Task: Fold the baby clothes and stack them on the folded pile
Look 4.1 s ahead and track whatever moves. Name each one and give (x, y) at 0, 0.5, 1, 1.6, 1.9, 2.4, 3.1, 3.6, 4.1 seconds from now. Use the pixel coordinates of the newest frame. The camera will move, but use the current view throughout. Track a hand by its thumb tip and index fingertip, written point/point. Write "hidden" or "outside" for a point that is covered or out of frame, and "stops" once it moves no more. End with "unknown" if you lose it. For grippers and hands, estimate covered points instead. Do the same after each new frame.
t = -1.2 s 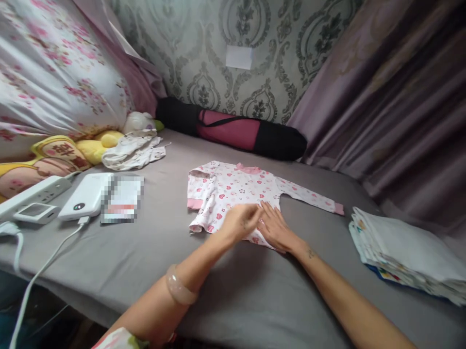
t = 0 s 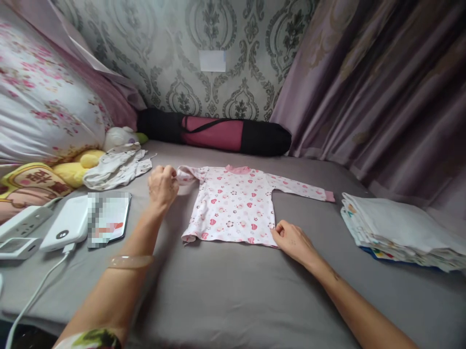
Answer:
left hand: (174, 181)/(177, 179) (167, 184)/(169, 184) (166, 181)/(162, 181) (146, 164)/(146, 163) (146, 166)/(143, 162) (181, 195)/(178, 198) (191, 229)/(185, 234) (204, 220)/(191, 213) (196, 218)/(187, 211)
right hand: (275, 230)/(278, 236) (266, 213)/(274, 223) (213, 171)/(210, 174) (199, 174)/(206, 167) (200, 175)/(206, 168) (202, 184)/(208, 174) (203, 232)/(199, 220) (214, 226)/(207, 225) (215, 232)/(206, 226)

